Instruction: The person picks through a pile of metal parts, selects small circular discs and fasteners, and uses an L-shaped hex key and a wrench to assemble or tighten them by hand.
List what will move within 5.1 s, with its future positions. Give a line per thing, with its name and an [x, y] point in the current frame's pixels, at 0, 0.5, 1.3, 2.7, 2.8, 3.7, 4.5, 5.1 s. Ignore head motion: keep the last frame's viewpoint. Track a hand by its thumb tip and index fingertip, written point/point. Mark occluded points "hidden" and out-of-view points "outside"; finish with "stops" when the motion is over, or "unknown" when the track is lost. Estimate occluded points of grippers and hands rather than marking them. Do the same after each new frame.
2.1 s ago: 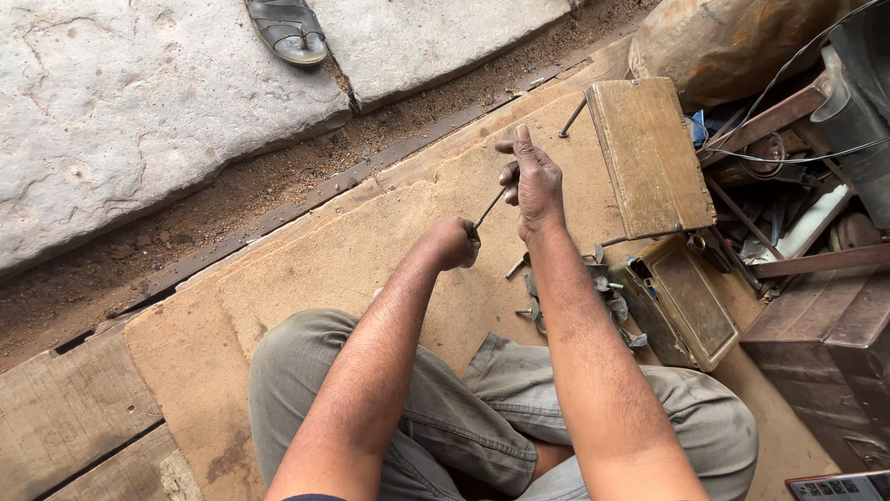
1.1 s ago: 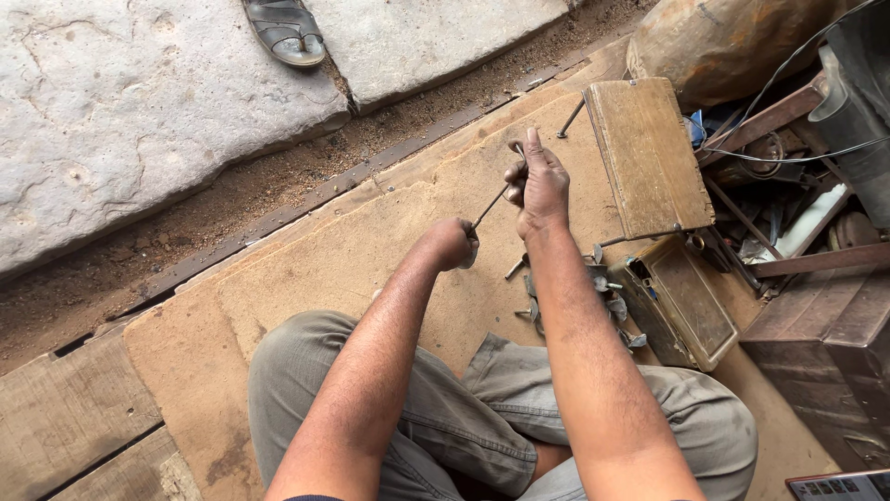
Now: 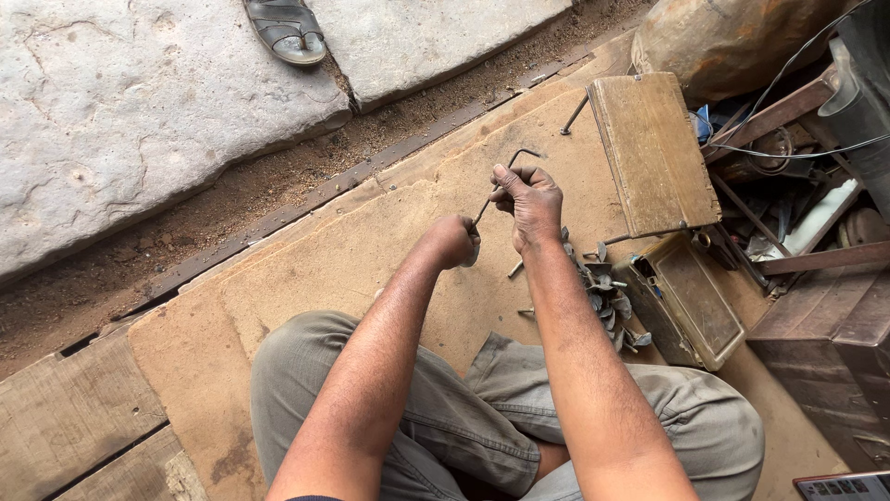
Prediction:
L-shaped hex key: [502, 177] [503, 174] [502, 178] [513, 201] [512, 203] [522, 205] [502, 208] [560, 212]
left hand: [470, 249]/[471, 247] [467, 248]/[469, 248] [467, 246]/[470, 247] [466, 241]/[464, 241] [463, 241]/[463, 242] [486, 225]/[478, 221] [485, 224]/[474, 224] [467, 216]/[463, 220]
right hand: [498, 169]/[506, 173] [504, 168]/[500, 172] [503, 167]/[498, 168] [525, 182]/[525, 185] [525, 184]/[525, 184] [537, 193]/[534, 184] [488, 216]/[490, 218] [545, 218]/[551, 230]

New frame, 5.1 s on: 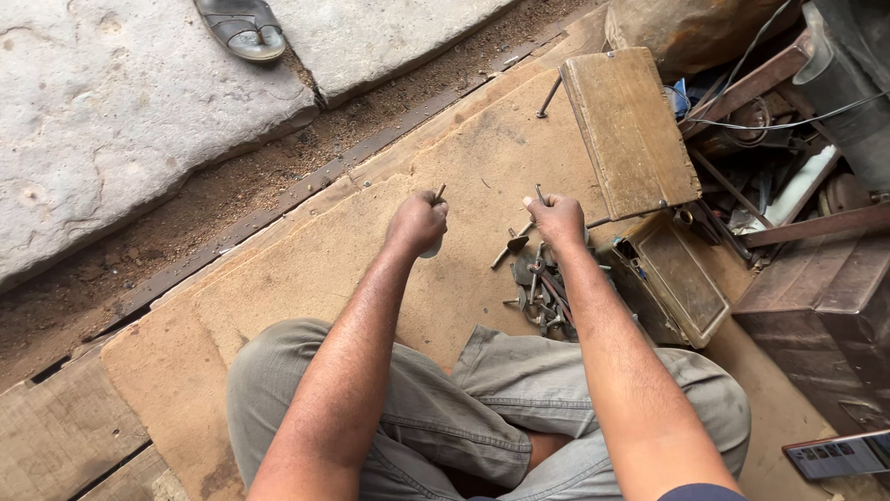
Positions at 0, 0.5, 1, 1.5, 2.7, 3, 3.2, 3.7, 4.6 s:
L-shaped hex key: [541, 195] [620, 166] [631, 183] stops
metal disc on a bent rod: [432, 245] [434, 243] [457, 242] [451, 239] [788, 325] [785, 332] [776, 320] [680, 241] [537, 221]
dark metal pliers: hidden hidden hidden hidden [714, 356] [705, 348] [695, 351] [734, 270] [527, 245]
left hand: [445, 206]/[442, 210] [438, 206]/[440, 202] [438, 203]/[422, 178] [429, 199]/[427, 200] [740, 316]/[744, 302] [742, 323]/[752, 313] [728, 317]/[740, 305] [648, 277]/[651, 243] [536, 242]/[527, 246]
right hand: [526, 202]/[532, 215] [623, 173]/[620, 172] [532, 235]/[535, 233] [608, 283]/[607, 274] [690, 372]/[693, 372] [688, 369]/[708, 372] [678, 371]/[699, 372] [724, 305]/[700, 293] [691, 280]/[681, 269]

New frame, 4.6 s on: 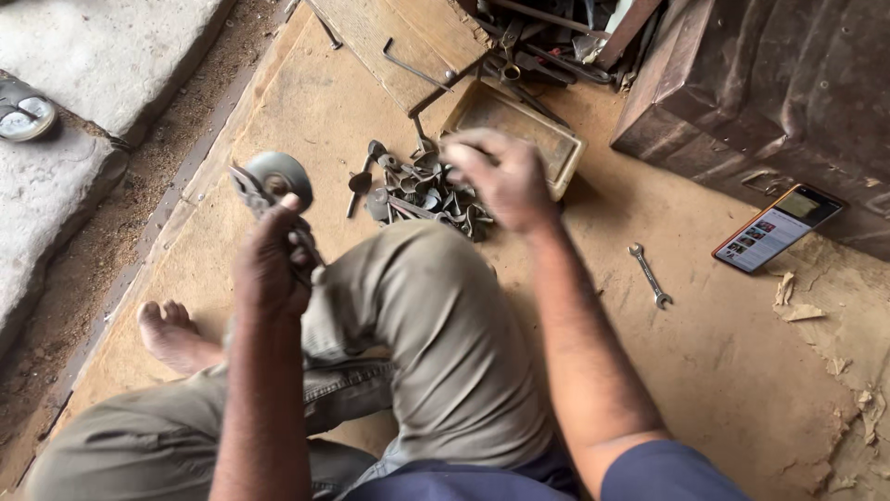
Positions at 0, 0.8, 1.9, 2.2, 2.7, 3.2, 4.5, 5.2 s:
metal disc on a bent rod: [278, 182] [260, 204] [254, 228] [252, 219] [266, 228] [266, 231] [248, 219] [249, 216]
dark metal pliers: [271, 212] [258, 239] [162, 272] [136, 281] stops
dark open-ended wrench: [414, 212] [414, 212] [143, 164] [120, 193] [163, 201] [189, 244] [200, 232] [185, 220]
left hand: [288, 203]/[290, 210] [274, 231]/[278, 233] [273, 247]/[255, 241] [241, 229]/[249, 228] [255, 235]/[263, 238] [254, 236]/[262, 239] [248, 233]/[254, 231] [249, 231]/[253, 228]
right hand: [458, 155]/[449, 148] [429, 251]/[429, 229] [271, 140]/[271, 144] [243, 183]/[240, 184] [256, 220]/[260, 224] [265, 231]/[278, 233] [276, 221]/[284, 218] [278, 205]/[278, 202]

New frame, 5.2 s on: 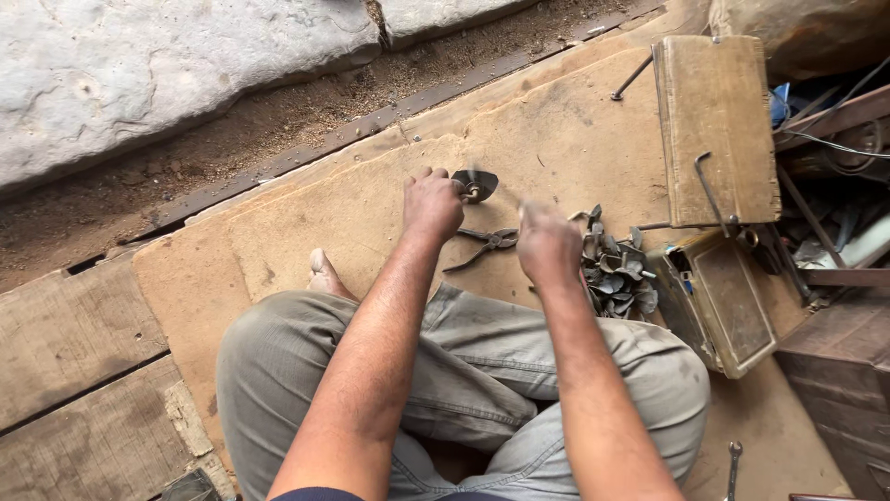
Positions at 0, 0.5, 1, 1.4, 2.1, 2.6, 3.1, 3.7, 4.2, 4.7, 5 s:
metal disc on a bent rod: [473, 186] [474, 185] [464, 189] [464, 189] [464, 191] [466, 187] [467, 147] [468, 128] [487, 142] [492, 150] [494, 152]
dark open-ended wrench: [506, 195] [521, 172] [496, 210] [489, 212] [491, 199] [501, 197] [502, 192] [500, 183] [560, 191] [587, 166] [583, 175]
left hand: [464, 200]/[464, 196] [453, 201]/[459, 197] [457, 191]/[453, 189] [455, 199]/[452, 195] [455, 196]/[449, 194] [456, 194]/[446, 187] [450, 156]/[446, 153] [453, 148]/[455, 136] [474, 161]/[464, 142] [478, 154]/[480, 151] [476, 155]/[478, 162]
right hand: [526, 210]/[521, 204] [537, 204]/[538, 192] [502, 224]/[507, 225] [495, 225]/[494, 232] [497, 220]/[498, 226] [497, 217]/[502, 216] [505, 209]/[491, 219] [507, 212]/[507, 205] [572, 179]/[560, 167] [567, 188]/[555, 179] [557, 200]/[548, 190]

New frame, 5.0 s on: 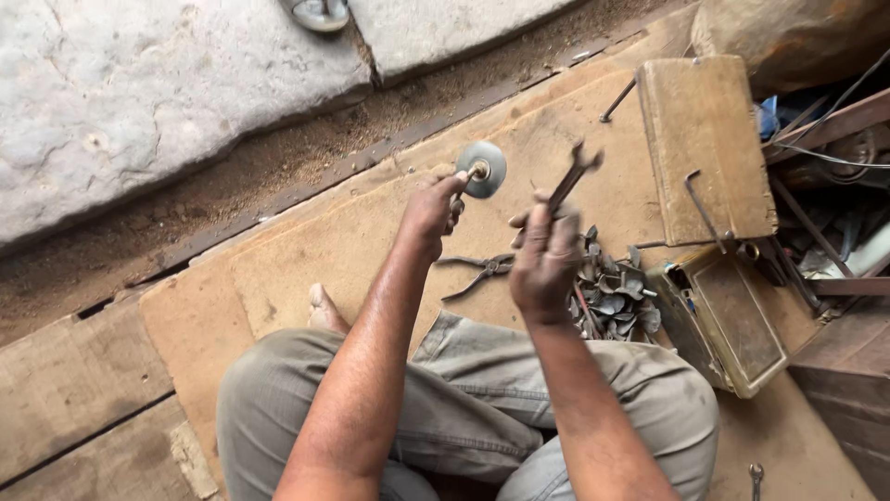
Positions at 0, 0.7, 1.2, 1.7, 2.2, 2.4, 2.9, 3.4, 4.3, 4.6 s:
metal disc on a bent rod: [480, 170] [480, 172] [483, 167] [479, 162] [489, 209] [494, 191] [466, 176] [439, 190] [440, 200] [441, 201]
dark open-ended wrench: [565, 188] [498, 210] [543, 195] [538, 188] [493, 199] [510, 188] [513, 174] [473, 204] [485, 208] [481, 210]
left hand: [462, 174]/[465, 180] [460, 181]/[457, 196] [463, 172]/[463, 189] [467, 189]/[457, 160] [472, 222]/[471, 196] [459, 180]/[427, 163] [423, 153]/[429, 165] [409, 168]/[412, 171] stops
right hand: [542, 214]/[532, 205] [498, 217]/[501, 214] [529, 207]/[525, 202] [534, 212]/[528, 203] [500, 216]/[495, 208] [510, 206]/[507, 195] [512, 197]/[507, 190] [486, 222]/[488, 219] [473, 229]/[477, 225] [471, 229]/[474, 228]

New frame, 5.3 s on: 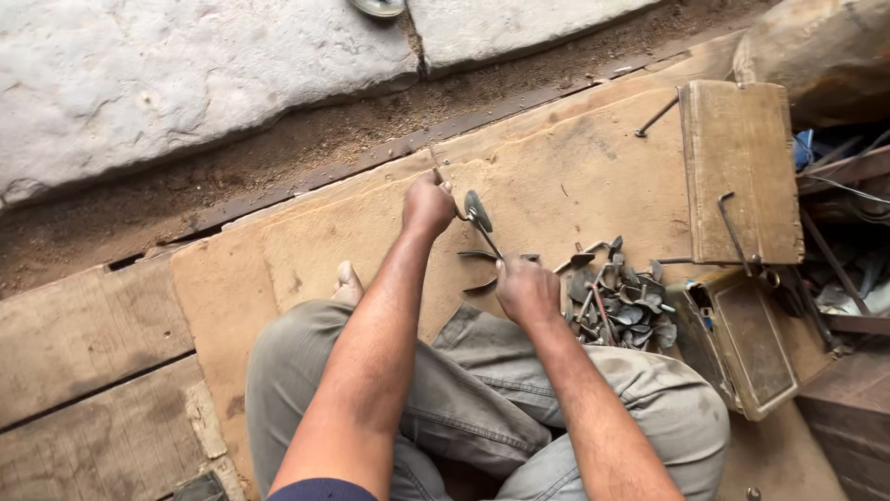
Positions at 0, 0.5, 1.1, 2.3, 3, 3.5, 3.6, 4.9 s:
metal disc on a bent rod: [476, 212] [476, 213] [468, 202] [472, 207] [489, 194] [489, 211] [483, 211] [481, 189]
dark open-ended wrench: [491, 244] [520, 224] [491, 236] [486, 237] [500, 220] [508, 232] [506, 233] [505, 218]
left hand: [451, 183]/[448, 180] [446, 185]/[443, 182] [434, 174]/[439, 190] [472, 153]/[472, 162] [475, 149]/[503, 170] [489, 166]/[505, 191] [489, 168]/[501, 197] [475, 144]/[483, 170]
right hand: [502, 249]/[509, 258] [510, 245]/[514, 251] [498, 246]/[490, 265] [492, 235]/[485, 258] [501, 227]/[499, 253] [509, 234]/[516, 246] [501, 240]/[512, 248] [511, 240]/[516, 229]

